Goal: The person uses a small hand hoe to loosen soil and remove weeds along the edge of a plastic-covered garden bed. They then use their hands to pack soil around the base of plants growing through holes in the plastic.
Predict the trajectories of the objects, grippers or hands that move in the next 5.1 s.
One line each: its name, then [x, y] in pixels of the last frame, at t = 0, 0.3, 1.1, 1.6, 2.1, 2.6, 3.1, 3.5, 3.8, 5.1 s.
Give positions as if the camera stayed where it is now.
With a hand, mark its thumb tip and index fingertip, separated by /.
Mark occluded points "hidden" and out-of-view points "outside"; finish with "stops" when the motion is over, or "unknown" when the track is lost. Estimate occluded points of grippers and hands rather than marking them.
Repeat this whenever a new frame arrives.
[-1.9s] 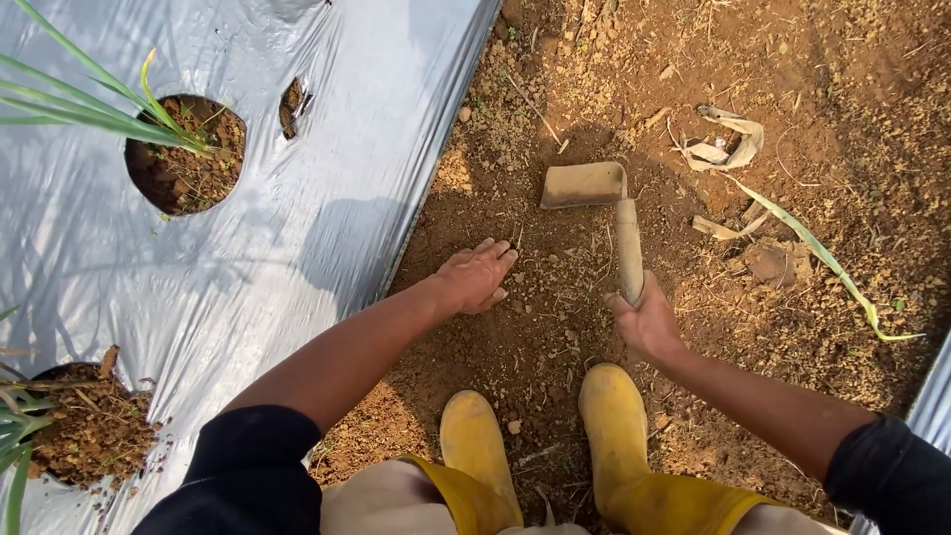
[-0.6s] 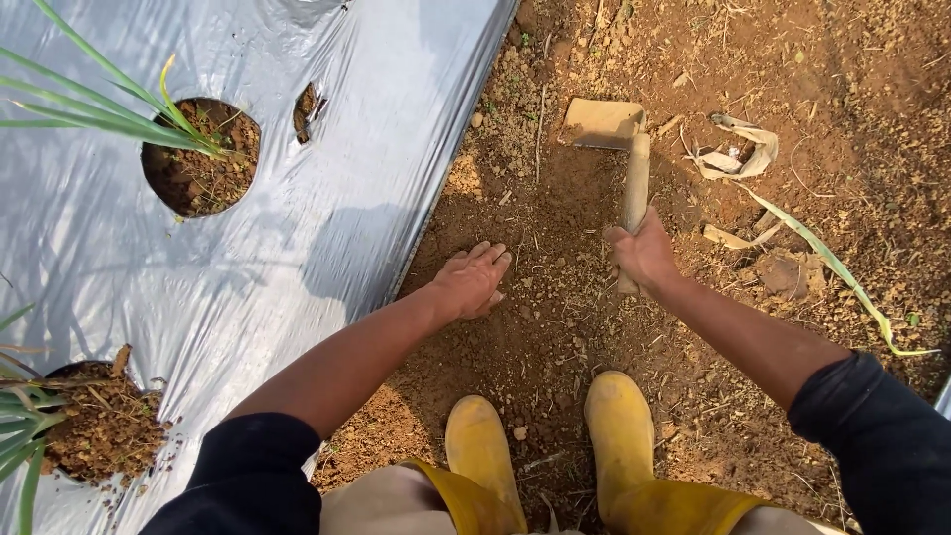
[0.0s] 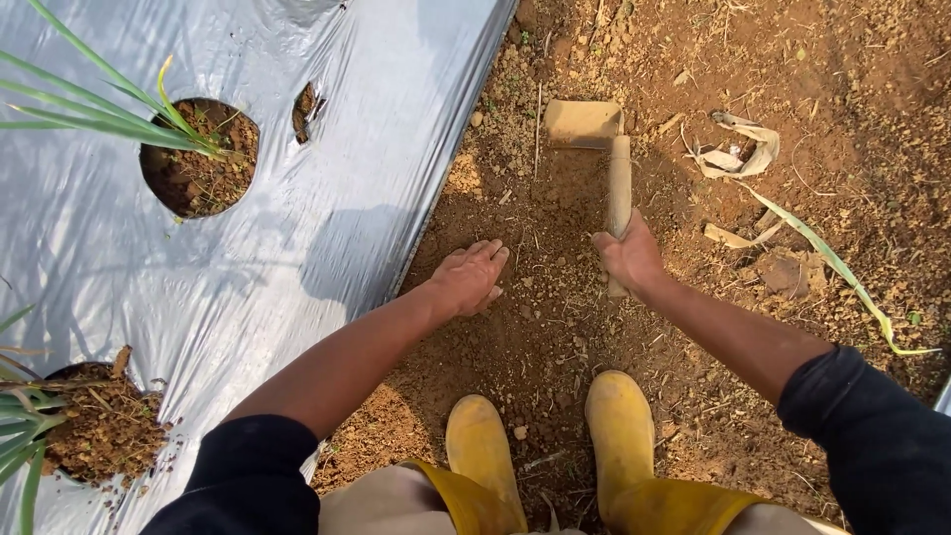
small hand hoe with wooden handle: [620, 153] [624, 169] [596, 149] [600, 145] [611, 163] [605, 185] [600, 175] [590, 238] [638, 172] [623, 198]
left hand: [497, 296]/[505, 254] [502, 291]/[508, 248] [497, 290]/[503, 251] [499, 291]/[505, 252] [499, 290]/[505, 252] [500, 290]/[509, 249] [513, 289]/[504, 248] [508, 291]/[515, 252] [521, 275]/[523, 232] [515, 290]/[514, 249]
right hand: [603, 237]/[609, 225] [606, 252]/[612, 238] [582, 234]/[584, 224] [583, 231]/[588, 223] [599, 252]/[600, 241] [607, 273]/[606, 253] [598, 266]/[597, 252] [619, 319]/[613, 296] [632, 262]/[637, 237] [632, 281]/[629, 261]

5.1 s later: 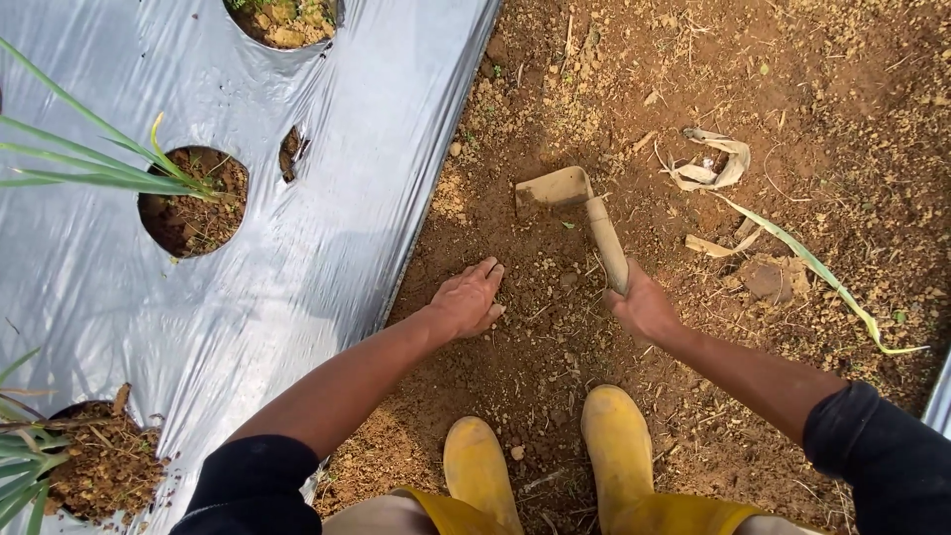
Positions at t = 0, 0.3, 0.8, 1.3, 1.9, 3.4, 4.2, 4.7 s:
small hand hoe with wooden handle: [597, 213] [601, 180] [572, 230] [573, 241] [558, 265] [530, 260] [532, 212] [535, 233]
left hand: [502, 308]/[500, 267] [501, 309]/[501, 268] [496, 324]/[497, 281] [495, 329]/[495, 284] [495, 337]/[499, 295] [476, 331]/[478, 292] [490, 335]/[492, 293] [487, 338]/[490, 295]
right hand: [612, 292]/[609, 273] [597, 267]/[598, 249] [591, 313]/[589, 296] [590, 320]/[592, 305] [592, 346]/[589, 327] [577, 320]/[571, 309] [567, 274]/[561, 268] [579, 290]/[569, 282]

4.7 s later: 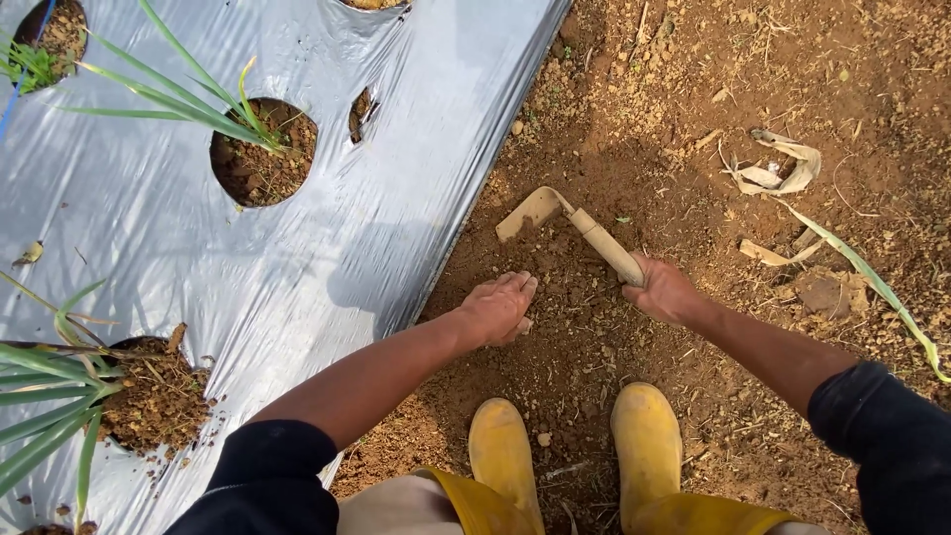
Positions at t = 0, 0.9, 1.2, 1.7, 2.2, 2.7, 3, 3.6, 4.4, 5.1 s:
small hand hoe with wooden handle: [587, 224] [617, 282] [638, 205] [639, 202] [638, 229] [664, 251] [721, 191] [668, 303] [729, 266] [728, 246]
left hand: [524, 325]/[532, 283] [551, 343]/[562, 304] [553, 331]/[561, 291] [554, 336]/[562, 295] [556, 331]/[564, 288] [569, 322]/[582, 281] [572, 321]/[583, 280] [602, 312]/[627, 275] [589, 329]/[613, 295] [576, 351]/[606, 319]
right hand: [626, 287]/[616, 278] [655, 356]/[647, 334] [646, 291]/[645, 276] [648, 298]/[652, 273] [656, 318]/[652, 300] [668, 336]/[673, 318] [697, 273]/[706, 264] [657, 390]/[671, 378] [699, 341]/[705, 352] [697, 322]/[699, 326]

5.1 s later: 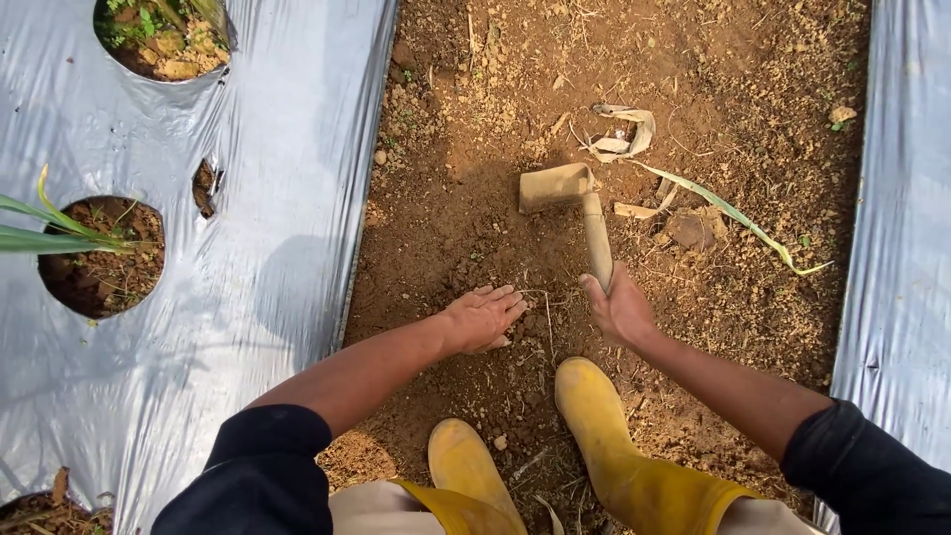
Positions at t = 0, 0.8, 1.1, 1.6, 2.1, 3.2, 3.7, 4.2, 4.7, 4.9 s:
small hand hoe with wooden handle: [593, 210] [579, 180] [574, 255] [549, 203] [553, 228] [526, 249] [515, 254] [500, 247] [511, 281] [541, 274]
left hand: [501, 345]/[519, 306] [492, 336]/[509, 302] [483, 327]/[498, 290] [475, 327]/[490, 290] [474, 335]/[491, 297] [458, 344]/[472, 304] [456, 350]/[470, 308] [453, 358]/[464, 312] [457, 361]/[469, 324] [459, 353]/[471, 329]
right hand: [589, 284]/[593, 287] [573, 247]/[580, 250] [585, 321]/[592, 323] [556, 269]/[562, 269] [574, 302]/[581, 300] [556, 313]/[563, 306] [552, 317]/[557, 311] [538, 309]/[546, 296] [562, 326]/[565, 311] [585, 328]/[591, 317]

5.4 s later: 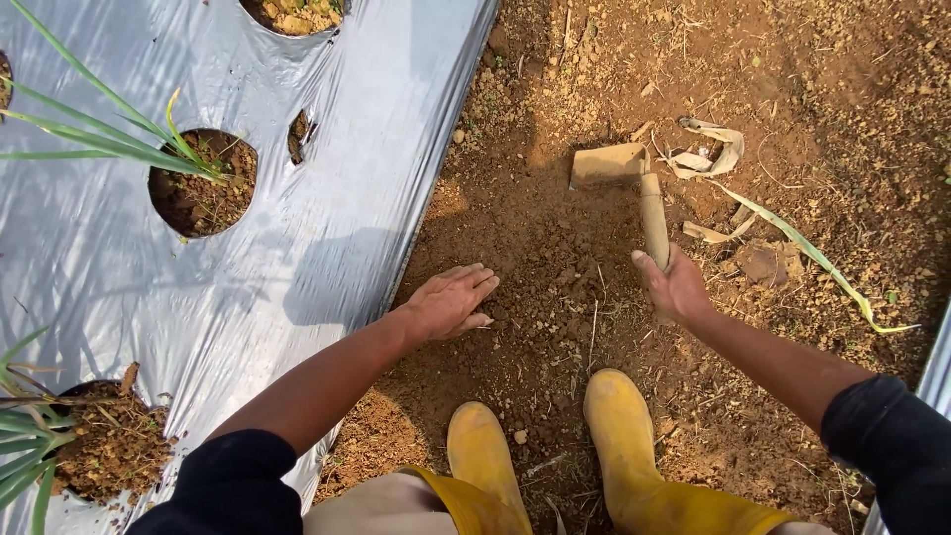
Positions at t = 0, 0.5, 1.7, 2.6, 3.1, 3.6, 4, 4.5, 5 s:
handful of loose brown soil: hidden [551, 288] [509, 302] [246, 260] [217, 191] [214, 197] [210, 202] [203, 197] [199, 195]
left hand: [487, 322]/[493, 283] [522, 344]/[493, 280] [490, 301]/[493, 281] [170, 265]/[187, 234] [58, 185]/[64, 162] [61, 179]/[94, 146] [206, 250]/[186, 240] [205, 239]/[201, 232] [214, 246]/[208, 242]
right hand: [638, 257]/[646, 263] [590, 280]/[588, 248] [526, 288]/[508, 274] [260, 217]/[241, 209] [208, 103]/[203, 89] [190, 191]/[175, 156] [213, 212]/[204, 191] [206, 211]/[196, 203] [200, 193]/[180, 181]

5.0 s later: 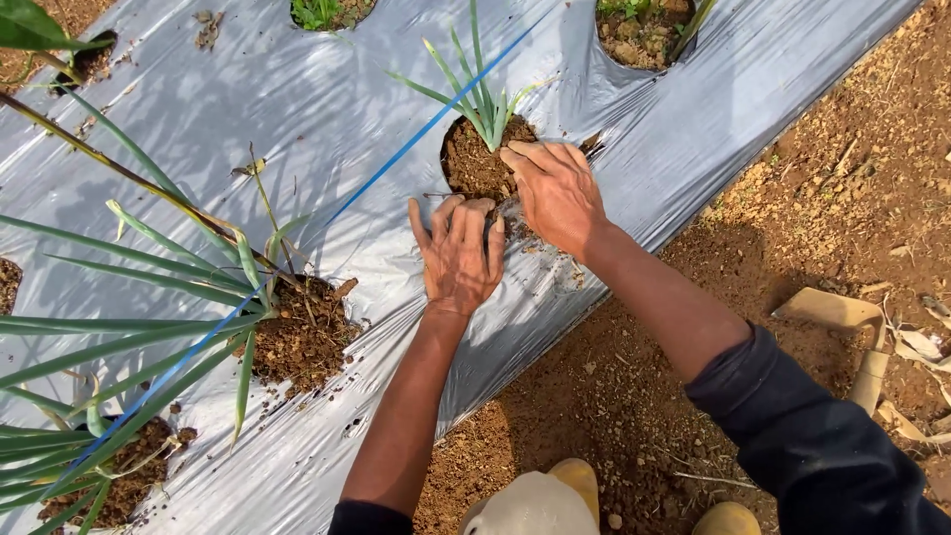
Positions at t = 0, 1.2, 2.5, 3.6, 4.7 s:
small hand hoe with wooden handle: [872, 367] [872, 367] [878, 308] outside outside
left hand: [497, 224]/[487, 216] [547, 239]/[544, 229] outside outside [831, 232]/[838, 226]
right hand: [517, 176]/[503, 157] [812, 345]/[832, 371] [859, 362]/[849, 365] outside/[945, 406] outside

